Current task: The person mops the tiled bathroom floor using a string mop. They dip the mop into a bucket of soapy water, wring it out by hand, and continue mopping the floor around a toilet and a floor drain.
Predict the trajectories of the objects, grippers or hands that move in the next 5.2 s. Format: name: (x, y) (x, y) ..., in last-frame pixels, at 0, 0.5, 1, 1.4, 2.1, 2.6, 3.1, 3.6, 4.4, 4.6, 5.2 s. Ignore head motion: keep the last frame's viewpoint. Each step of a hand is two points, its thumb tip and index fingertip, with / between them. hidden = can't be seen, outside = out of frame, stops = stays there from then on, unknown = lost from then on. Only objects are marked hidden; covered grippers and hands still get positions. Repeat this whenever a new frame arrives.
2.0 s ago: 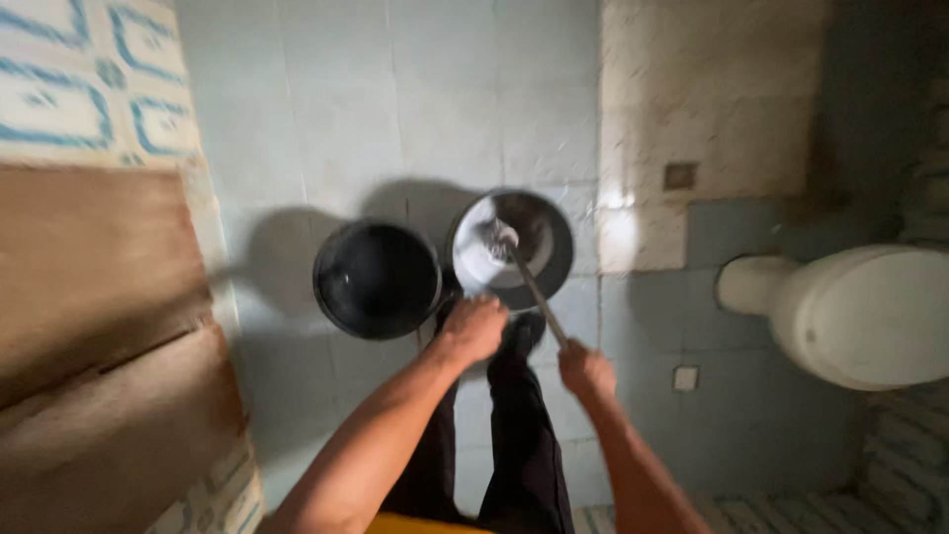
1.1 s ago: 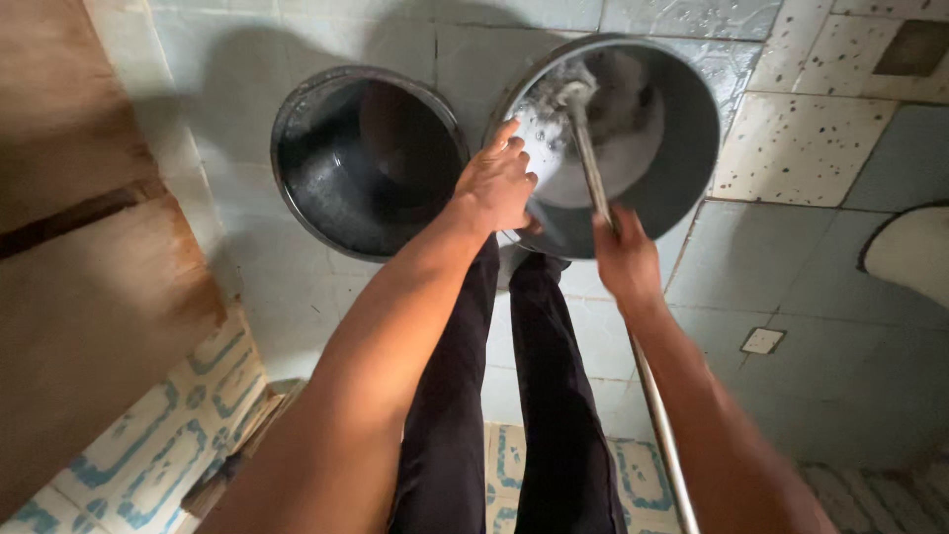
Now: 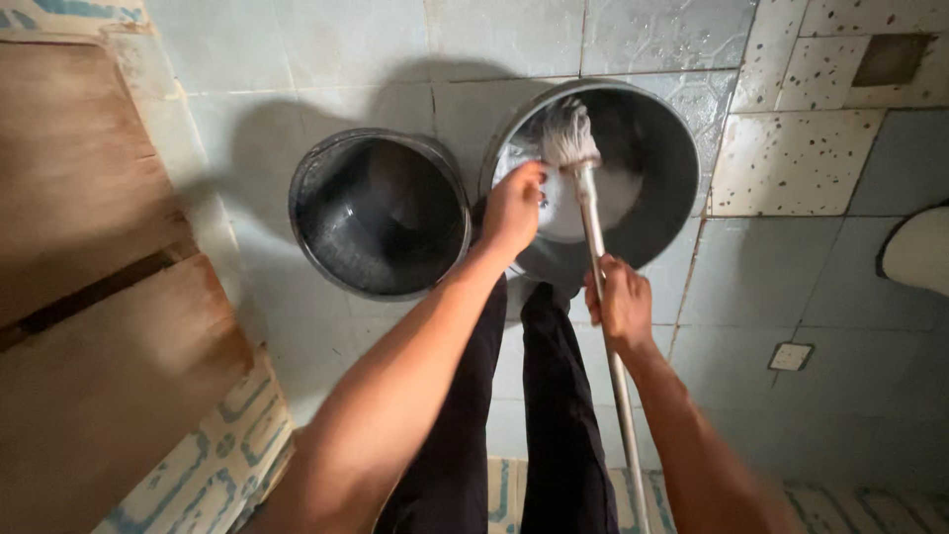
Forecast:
string mop with metal handle: (589, 208) (594, 230) (588, 260) (603, 260) (596, 231) (637, 245) (610, 250) (619, 227) (592, 196) (639, 213) (644, 278)
left hand: (542, 178)/(554, 167) (595, 153)/(605, 169) (578, 155)/(576, 170) (526, 140)/(594, 130) (619, 136)/(609, 123) (551, 145)/(600, 132) (608, 122)/(602, 138) (663, 139)/(644, 143) (659, 193)/(652, 184) (664, 181)/(656, 175) (582, 147)/(579, 154)
right hand: (613, 256)/(593, 287) (645, 243)/(607, 276) (586, 190)/(560, 190) (619, 285)/(579, 259) (580, 232)/(596, 210) (635, 256)/(601, 248) (591, 260)/(592, 234) (592, 225)/(595, 212) (554, 241)/(564, 222) (568, 239)/(580, 216) (637, 317)/(659, 304)

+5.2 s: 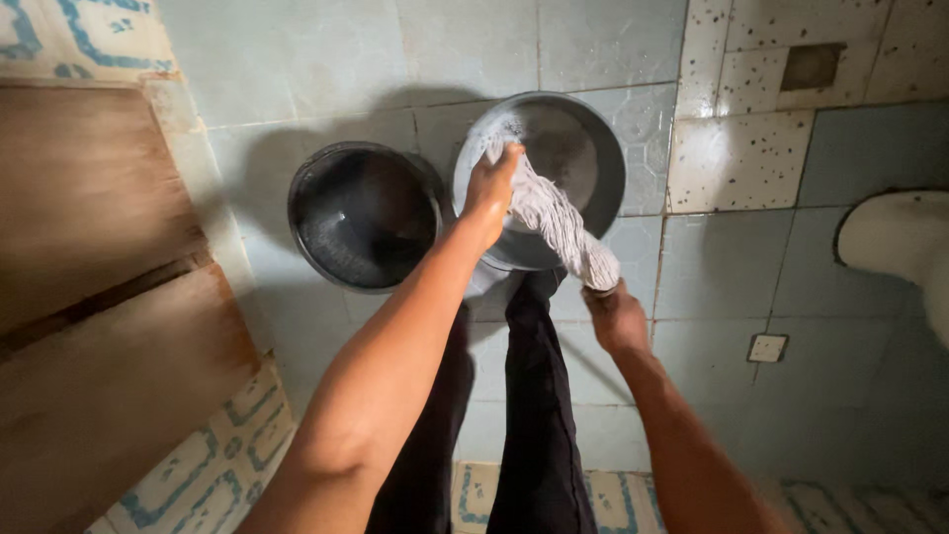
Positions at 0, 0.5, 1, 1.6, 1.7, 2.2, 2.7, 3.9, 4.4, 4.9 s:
string mop with metal handle: (581, 255) (450, 252) (363, 220) (357, 219) (362, 214) (345, 214) (368, 214) (366, 224) (338, 252) (347, 248)
left hand: (514, 144)/(518, 154) (376, 249)/(381, 237) (312, 227)/(321, 219) (321, 232)/(327, 225) (324, 230)/(330, 222) (316, 236)/(327, 228) (317, 260)/(319, 235) (320, 257)/(327, 242) (322, 185)/(342, 201) (338, 190)/(355, 193)
right hand: (581, 292)/(602, 282) (449, 288)/(479, 287) (353, 268)/(375, 253) (371, 274)/(387, 256) (373, 259)/(384, 241) (351, 247)/(369, 243) (376, 235)/(387, 239) (352, 208)/(369, 221) (360, 259)/(371, 285) (342, 180)/(326, 198)

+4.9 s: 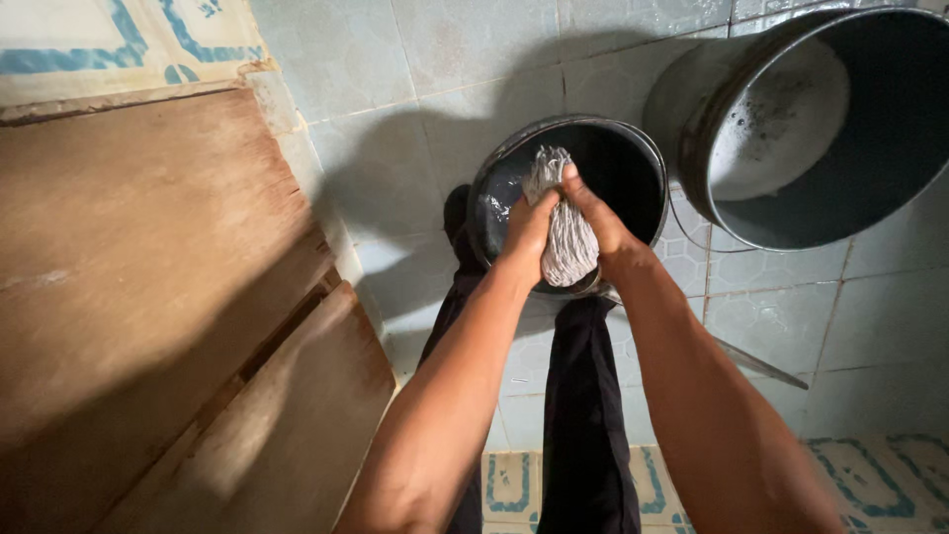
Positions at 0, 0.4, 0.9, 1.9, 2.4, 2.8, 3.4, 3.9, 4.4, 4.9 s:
string mop with metal handle: (575, 260) (585, 274) (576, 287) (598, 298) (570, 297) (555, 303) (606, 321) (634, 311) (614, 312) (575, 342)
left hand: (559, 188)/(561, 188) (535, 167)/(564, 188) (571, 190)/(566, 187) (509, 199)/(540, 178) (571, 176)/(570, 172) (582, 169)/(569, 182) (585, 202)/(580, 200) (592, 187)/(578, 183) (527, 156)/(527, 157) (525, 242)/(519, 239)
right hand: (576, 175)/(537, 200) (565, 259)/(554, 262) (556, 297)/(552, 286) (594, 300)/(570, 295) (548, 286)/(550, 271) (547, 260)/(540, 249) (506, 264)/(517, 256) (515, 266)/(540, 245) (633, 321)/(646, 307) (596, 384)/(628, 388)

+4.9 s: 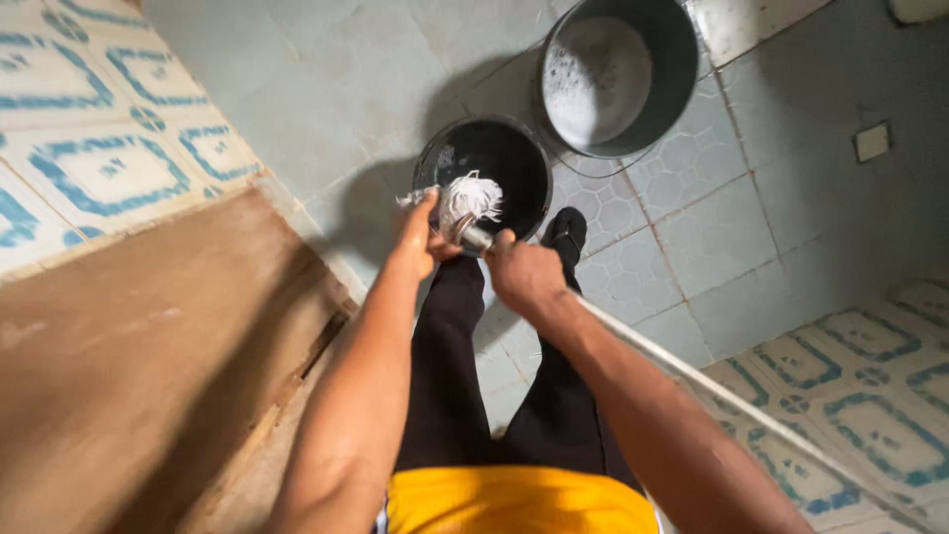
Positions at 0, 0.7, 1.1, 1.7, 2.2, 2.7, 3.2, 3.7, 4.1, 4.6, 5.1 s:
string mop with metal handle: (482, 242) (591, 250) (757, 348) (903, 386) outside outside outside outside outside outside outside
left hand: (434, 197)/(436, 200) (550, 231)/(534, 224) (656, 282)/(648, 276) (866, 206)/(857, 200) (937, 53)/(924, 46) (926, 78)/(910, 72) outside/(939, 145) outside (867, 161)/(858, 153) outside (928, 160)/(917, 151)
right hand: (485, 249)/(511, 248) (611, 305)/(627, 312) (739, 367)/(744, 372) (854, 438)/(842, 443) outside (935, 290)/(925, 288) outside/(927, 439) (882, 437)/(849, 444) (919, 352)/(893, 349) outside (901, 434)/(892, 444)

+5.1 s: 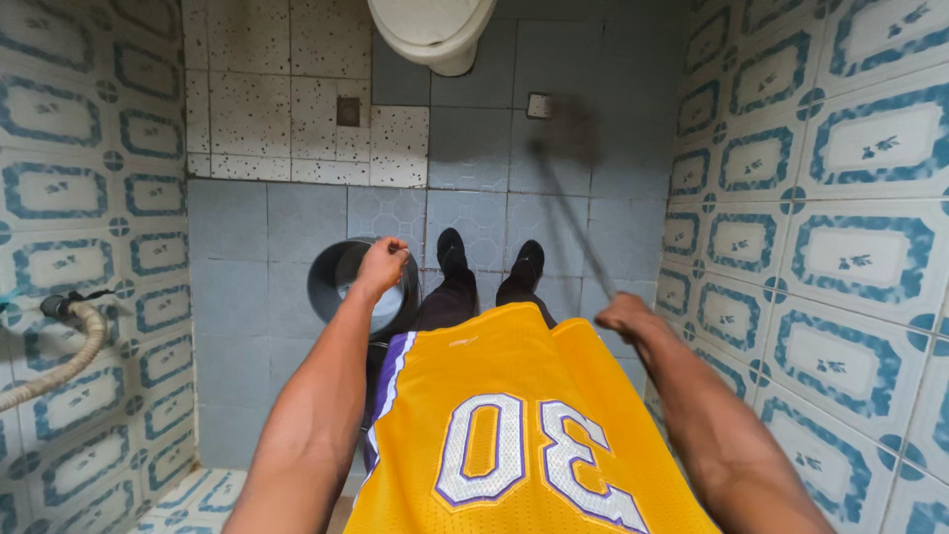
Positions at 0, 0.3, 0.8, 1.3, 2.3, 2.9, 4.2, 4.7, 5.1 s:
string mop with metal handle: (560, 193) (478, 218) (658, 211) (507, 219) (632, 228) (474, 235) (488, 174) (662, 191) (602, 222)
left hand: (408, 252)/(407, 248) (402, 247)/(401, 243) (415, 237)/(414, 230) (426, 244)/(425, 241) (430, 241)/(429, 238) (400, 261)/(399, 258) (383, 260)/(382, 258) (428, 228)/(428, 223) (447, 230)/(446, 225)
right hand: (601, 320)/(613, 324) (567, 286)/(579, 294) (678, 336)/(687, 356) (588, 329)/(596, 338) (650, 360)/(652, 373) (559, 298)/(565, 300) (563, 272)/(571, 276) (688, 329)/(696, 340) (644, 366)/(645, 373)

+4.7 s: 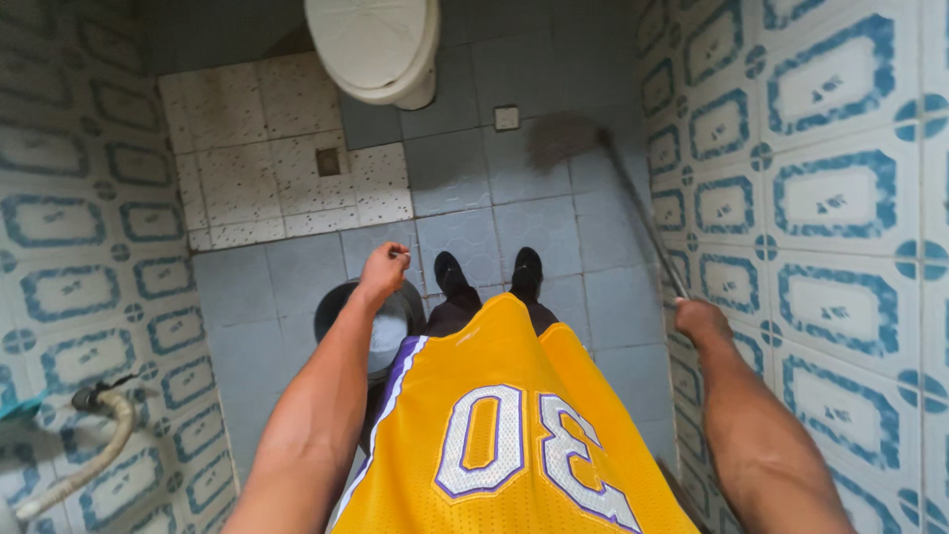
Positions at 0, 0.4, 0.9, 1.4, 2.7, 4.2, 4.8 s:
string mop with metal handle: (624, 175) (575, 217) (497, 209) (658, 204) (641, 201) (622, 204) (469, 222)
left hand: (408, 258)/(407, 253) (426, 256)/(425, 252) (406, 265)/(405, 262) (414, 251)/(414, 248) (441, 252)/(441, 248) (427, 247)/(426, 243) (405, 271)/(404, 268)
right hand: (681, 303)/(692, 312) (646, 348)/(650, 355) (567, 291)/(585, 315) (686, 337)/(693, 353) (701, 320)/(714, 336) (674, 347)/(680, 359) (558, 292)/(574, 305)

